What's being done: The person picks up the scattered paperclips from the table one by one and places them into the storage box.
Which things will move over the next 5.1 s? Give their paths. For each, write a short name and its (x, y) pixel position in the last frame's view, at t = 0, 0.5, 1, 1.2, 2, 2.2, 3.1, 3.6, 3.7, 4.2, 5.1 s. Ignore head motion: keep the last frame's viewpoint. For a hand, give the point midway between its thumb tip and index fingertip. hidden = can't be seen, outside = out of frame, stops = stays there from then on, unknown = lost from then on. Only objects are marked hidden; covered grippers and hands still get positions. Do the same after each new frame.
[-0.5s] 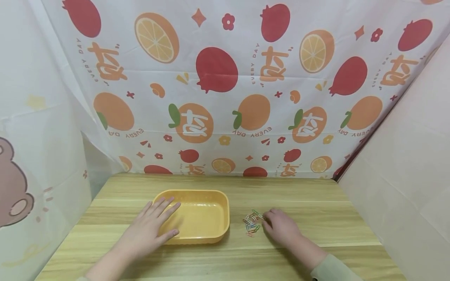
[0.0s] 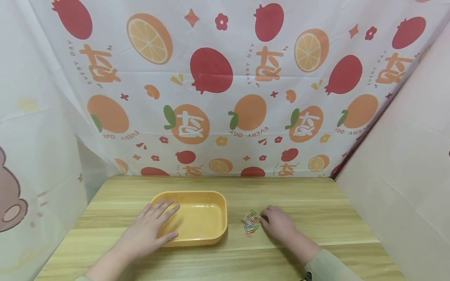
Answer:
white paperclip: hidden (259, 217) (260, 217) (260, 217) (260, 217) (259, 218) (260, 210) (257, 209) (256, 208) (244, 203) (203, 201)
right hand: (249, 220) (249, 220) (249, 220) (249, 220) (249, 220) (249, 220) (250, 215) (247, 211) (246, 210) (232, 206) (191, 204)

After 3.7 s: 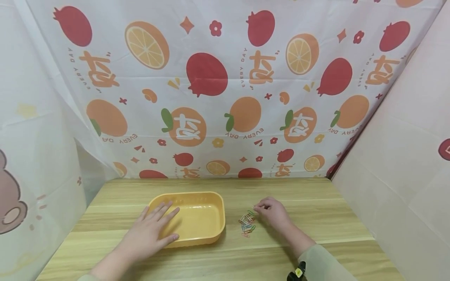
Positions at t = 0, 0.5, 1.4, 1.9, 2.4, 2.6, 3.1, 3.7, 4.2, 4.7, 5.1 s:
white paperclip: (252, 208) (241, 203) (200, 201) (191, 215) (191, 224) (192, 225) (194, 224) (195, 223) stops
right hand: (243, 210) (229, 206) (189, 204) (180, 217) (180, 225) (181, 225) (182, 226) (182, 222) (180, 213) (190, 206) (214, 203)

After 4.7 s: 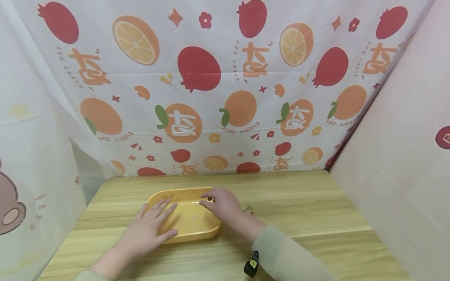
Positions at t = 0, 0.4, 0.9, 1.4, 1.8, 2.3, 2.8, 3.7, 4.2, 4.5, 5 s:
green paperclip: hidden hidden (249, 206) (249, 206) (250, 206) (249, 206) (249, 206) (251, 202) (251, 198) (250, 198) (247, 194)
right hand: (188, 202) (211, 199) (242, 204) (242, 206) (239, 208) (238, 209) (239, 211) (240, 205) (240, 201) (240, 199) (236, 196)

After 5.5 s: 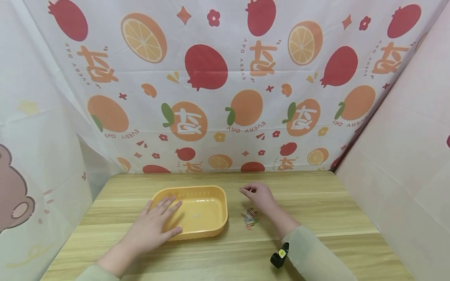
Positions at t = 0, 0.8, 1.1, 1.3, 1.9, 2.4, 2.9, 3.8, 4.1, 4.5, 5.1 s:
green paperclip: (239, 189) (206, 193) (199, 199) (193, 206) (195, 218) (198, 219) stops
right hand: (228, 191) (193, 196) (187, 202) (183, 208) (184, 220) (188, 221) (189, 220) (186, 210) (192, 203) (210, 199) (240, 212)

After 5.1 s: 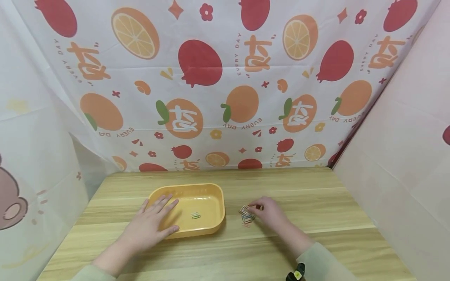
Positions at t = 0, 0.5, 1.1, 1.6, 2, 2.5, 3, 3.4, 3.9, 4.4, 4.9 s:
pink paperclip: hidden hidden (248, 209) (249, 208) (249, 209) (248, 208) (248, 208) (248, 206) (243, 200) (225, 196) (199, 197)
right hand: (237, 209) (240, 212) (238, 212) (238, 212) (239, 212) (238, 213) (237, 211) (238, 208) (232, 202) (213, 197) (187, 198)

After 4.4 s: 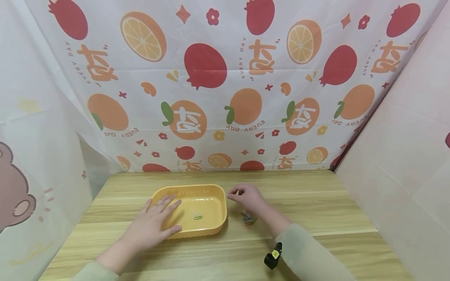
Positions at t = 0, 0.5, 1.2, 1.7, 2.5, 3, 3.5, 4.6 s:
pink paperclip: (228, 197) (202, 197) (196, 212) (199, 222) stops
right hand: (215, 197) (190, 198) (185, 215) (191, 222) (189, 221) (187, 213) (198, 198) (244, 208)

